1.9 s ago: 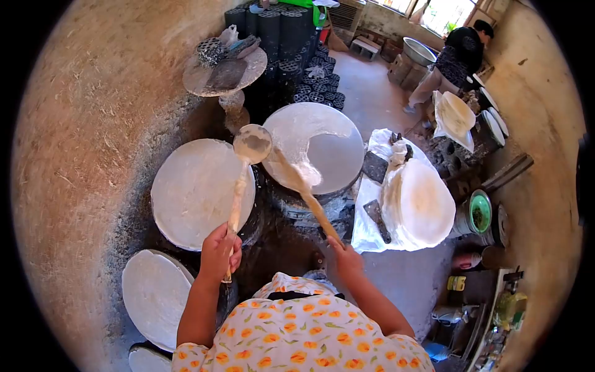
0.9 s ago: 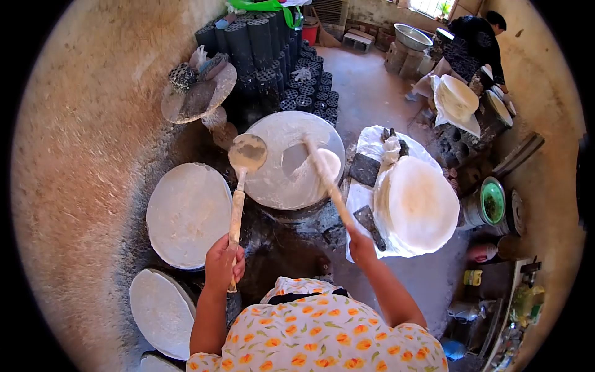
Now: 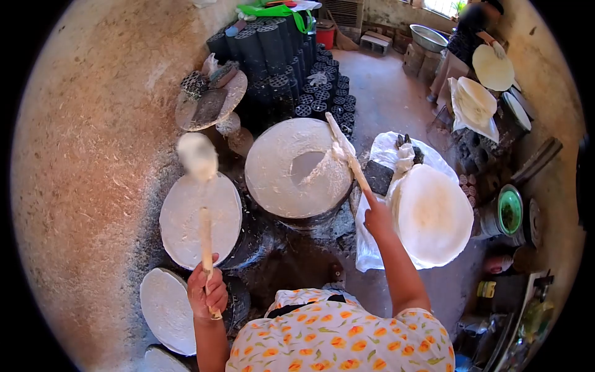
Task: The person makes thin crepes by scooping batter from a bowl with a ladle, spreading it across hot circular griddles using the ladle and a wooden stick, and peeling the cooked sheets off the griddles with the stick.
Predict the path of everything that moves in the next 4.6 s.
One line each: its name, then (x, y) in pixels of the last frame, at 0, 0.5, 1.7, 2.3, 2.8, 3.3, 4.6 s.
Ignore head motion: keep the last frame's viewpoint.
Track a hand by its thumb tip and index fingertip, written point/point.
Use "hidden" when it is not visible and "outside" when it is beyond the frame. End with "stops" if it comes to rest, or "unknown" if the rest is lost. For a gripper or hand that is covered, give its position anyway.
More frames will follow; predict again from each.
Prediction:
metal ladle with wooden handle: (205, 214) (230, 213) (255, 202) (261, 227) (233, 223) (229, 226) (161, 361)
flat wooden spreading stick: (352, 160) (349, 161) (332, 165) (299, 220) (322, 184) (363, 187) (194, 251)
left hand: (203, 271)/(216, 256) (226, 265)/(235, 255) (248, 237)/(252, 237) (260, 255)/(261, 255) (217, 268)/(231, 259) (218, 265)/(229, 257) outside
right hand: (372, 212)/(366, 191) (362, 213)/(360, 191) (359, 212)/(351, 193) (332, 271)/(322, 249) (345, 246)/(337, 226) (373, 246)/(371, 222) (254, 270)/(229, 261)

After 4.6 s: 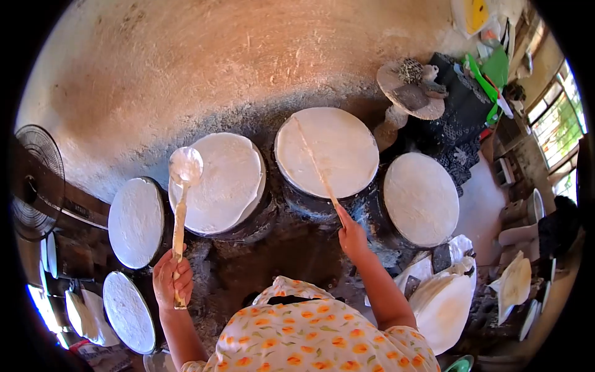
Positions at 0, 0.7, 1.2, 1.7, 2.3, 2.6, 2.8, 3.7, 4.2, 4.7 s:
metal ladle with wooden handle: (180, 214) (148, 244) (142, 267) (213, 191) (339, 186) (347, 186) (327, 186) outside outside outside
flat wooden spreading stick: (319, 170) (273, 157) (266, 138) (527, 173) (439, 357) (465, 346) (496, 295) (192, 239) (148, 277) (140, 283)
thin round crepe: (326, 153) (326, 153) (328, 152) (464, 156) (438, 316) (439, 316) (446, 313) stops
left hand: (171, 258)/(182, 248) (151, 285)/(157, 275) (150, 307)/(153, 296) (190, 235)/(203, 226) (300, 209)/(311, 209) (309, 209)/(320, 210) (291, 217)/(306, 215) outside outside outside
right hand: (343, 230)/(340, 207) (319, 213)/(317, 204) (297, 177)/(298, 163) (483, 206)/(496, 188) (428, 350)/(429, 351) (438, 354)/(441, 354) (465, 316)/(473, 309) (241, 269)/(227, 256) (197, 308)/(181, 297) (184, 301)/(169, 293)

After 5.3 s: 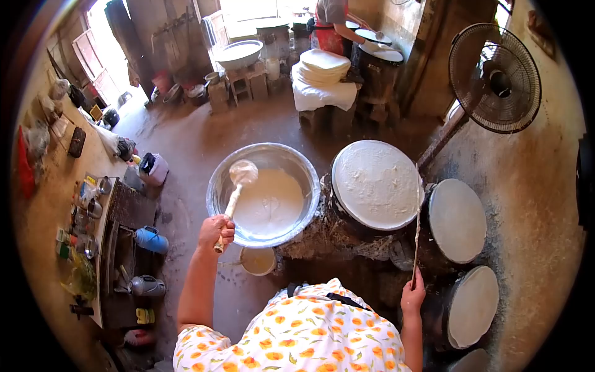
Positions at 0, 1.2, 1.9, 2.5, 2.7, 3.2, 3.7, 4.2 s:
metal ladle with wooden handle: (233, 200) (499, 287) outside hidden outside (504, 366) (496, 361) (500, 357)
flat wooden spreading stick: (417, 228) (475, 315) outside outside outside outside outside outside
left hand: (225, 219)/(227, 218) (472, 301)/(471, 304) outside outside outside (499, 358)/(496, 363) (489, 355)/(488, 358) (492, 353)/(490, 356)
right hand: (410, 284)/(417, 268) (428, 364)/(448, 355) outside outside outside outside outside outside

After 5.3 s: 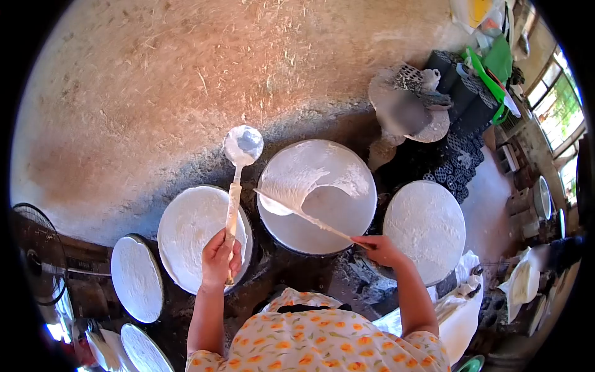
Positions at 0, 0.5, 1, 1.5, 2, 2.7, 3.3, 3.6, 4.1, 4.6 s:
metal ladle with wooden handle: (234, 193) (246, 206) (261, 218) (235, 240) (212, 253) (244, 241) (253, 238) (243, 241) (237, 231) (252, 245)
flat wooden spreading stick: (313, 220) (336, 202) (339, 215) (295, 251) (292, 255) (350, 257) (369, 204) (372, 203) (348, 225) (311, 231)
left hand: (231, 239)/(238, 242) (243, 252)/(250, 252) (257, 265)/(264, 258) (223, 283)/(233, 282) (202, 291)/(210, 289) (229, 284)/(236, 285) (239, 284)/(246, 287) (232, 288)/(239, 293) (219, 279)/(231, 267) (237, 283)/(244, 285)
right hand: (367, 247)/(353, 233) (376, 241)/(364, 227) (374, 251)/(366, 237) (325, 302)/(318, 288) (308, 312)/(306, 297) (357, 312)/(355, 298) (373, 256)/(371, 242) (374, 261)/(375, 243) (360, 275)/(360, 255) (343, 278)/(336, 259)

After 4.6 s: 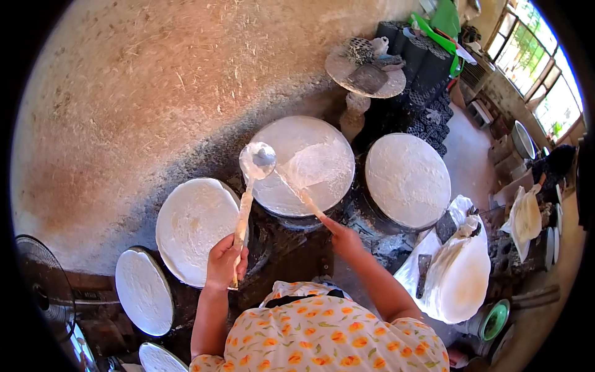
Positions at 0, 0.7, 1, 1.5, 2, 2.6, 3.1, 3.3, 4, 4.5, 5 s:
metal ladle with wooden handle: (245, 205) (265, 198) (262, 223) (242, 213) (222, 211) (146, 239) outside outside hidden hidden hidden
flat wooden spreading stick: (299, 193) (346, 189) (300, 207) (335, 190) (291, 221) (302, 212) (303, 154) (279, 195) (207, 288) (159, 234) (98, 193)
thin round crepe: (197, 232) (197, 232) (197, 232) (197, 232) (197, 232) (197, 232) (197, 232) (197, 232) (199, 232) (175, 224) (183, 231)
left hand: (238, 246)/(245, 246) (261, 235)/(263, 237) (257, 254)/(260, 255) (229, 260)/(242, 251) (212, 253)/(222, 244) (153, 287)/(159, 272) outside outside (206, 338)/(209, 337) (215, 342)/(218, 340) (219, 342)/(221, 340)
right hand: (340, 233)/(329, 214) (360, 249)/(354, 228) (326, 265)/(320, 241) (350, 246)/(347, 224) (344, 266)/(333, 247) (348, 243)/(335, 227) (340, 183)/(324, 168) (321, 227)/(306, 210) (249, 265)/(234, 263) (209, 230)/(196, 230) (209, 244)/(177, 238)

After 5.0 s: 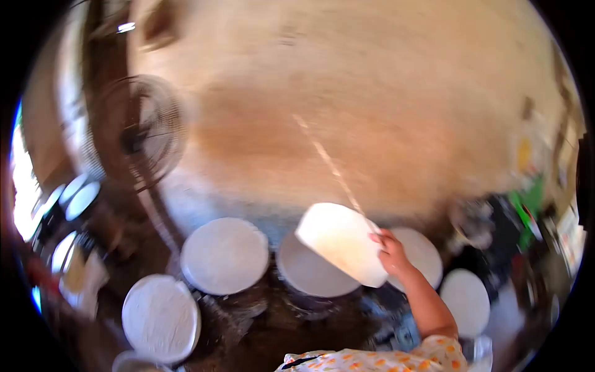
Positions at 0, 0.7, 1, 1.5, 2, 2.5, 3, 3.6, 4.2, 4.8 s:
flat wooden spreading stick: (338, 177) hidden hidden hidden (432, 274) (232, 326) (166, 316) (197, 335) (264, 334) (402, 360)
thin round crepe: (342, 243) (517, 325) outside outside stops
bumpy round crepe: (161, 317) (161, 317) (161, 317) (161, 317) (161, 317) (161, 317) (161, 317) (162, 319) (128, 288) outside
left hand: (249, 337)/(253, 336) (278, 336)/(282, 338) (313, 337)/(317, 337) (317, 337)/(318, 337) outside outside outside (172, 364)/(165, 353) (125, 329)/(124, 329) outside
right hand: (382, 252)/(370, 236) (517, 354)/(529, 341) unknown

